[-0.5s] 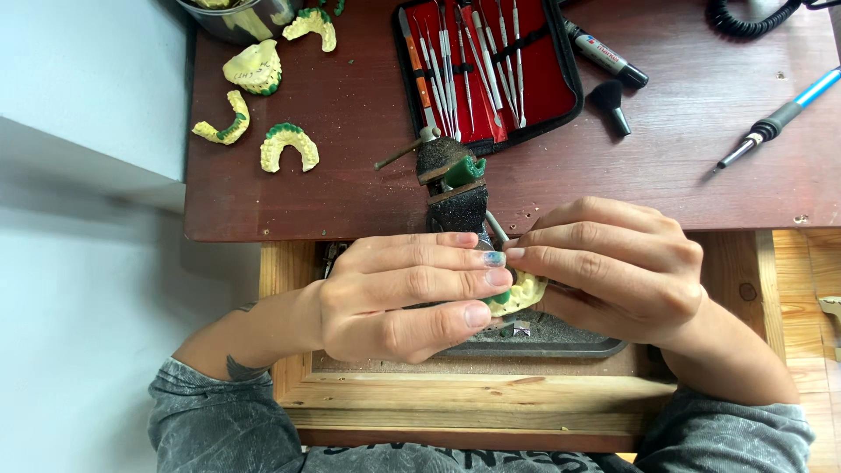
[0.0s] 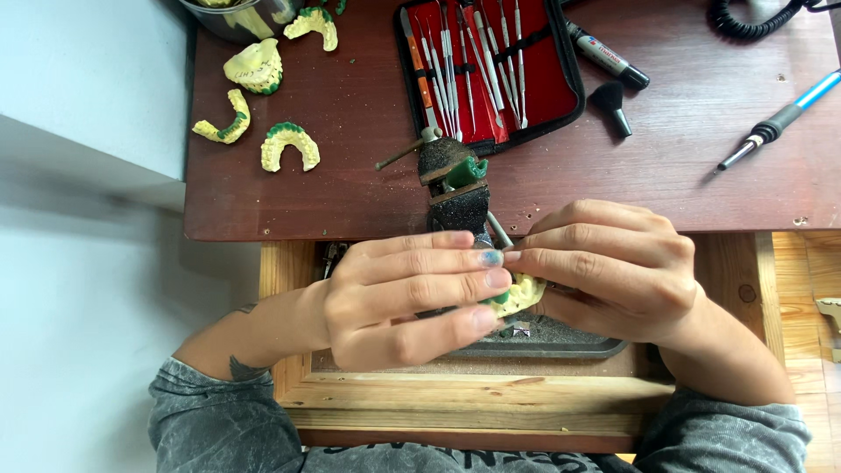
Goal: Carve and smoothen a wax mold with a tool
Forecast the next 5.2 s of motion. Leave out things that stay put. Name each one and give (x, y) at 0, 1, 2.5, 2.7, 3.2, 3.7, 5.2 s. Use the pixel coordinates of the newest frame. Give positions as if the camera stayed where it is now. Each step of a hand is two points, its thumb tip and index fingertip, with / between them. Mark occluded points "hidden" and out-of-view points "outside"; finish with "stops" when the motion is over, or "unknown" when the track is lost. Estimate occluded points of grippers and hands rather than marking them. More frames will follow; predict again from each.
yellow dental cast with green wax teeth: (513, 293) (500, 312) (487, 320) (486, 288) (487, 301) (487, 302) (484, 292)
left hand: (486, 323)/(487, 315) (497, 346)/(471, 323) (471, 342)/(480, 291) (459, 309)/(479, 267) (473, 351)/(481, 295) (472, 357)/(482, 294) (468, 332)/(473, 330)
right hand: (526, 288)/(506, 255) (511, 319)/(501, 280) (483, 401)/(497, 335) (457, 360)/(493, 313) (483, 332)/(488, 315) (481, 337)/(491, 319) (509, 335)/(508, 325)

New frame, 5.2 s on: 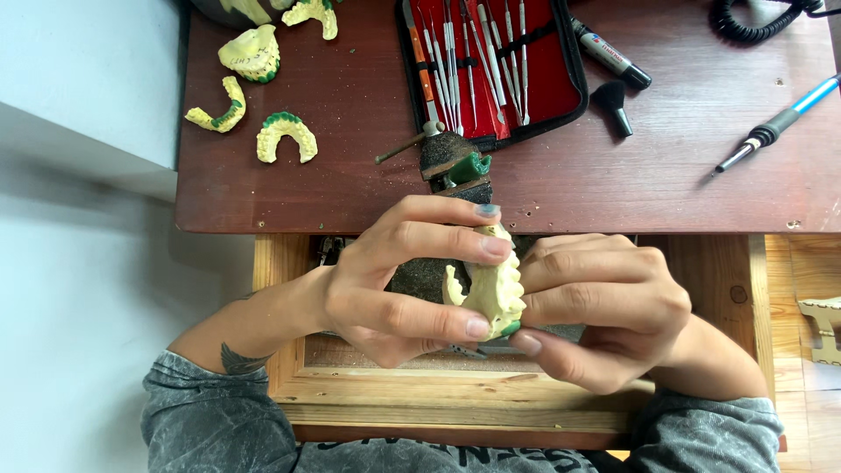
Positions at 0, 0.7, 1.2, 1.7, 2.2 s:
yellow dental cast with green wax teeth: (490, 289) (479, 287) (480, 274) (456, 290) (456, 292)
left hand: (473, 329)/(480, 327) (478, 328)/(484, 331) (464, 336)/(439, 176) (474, 330)/(493, 297) (462, 329)/(489, 295)
right hand: (515, 333)/(513, 322) (516, 318)/(505, 303) (502, 317)/(500, 304) (554, 119)/(580, 120) (494, 73)/(492, 65)

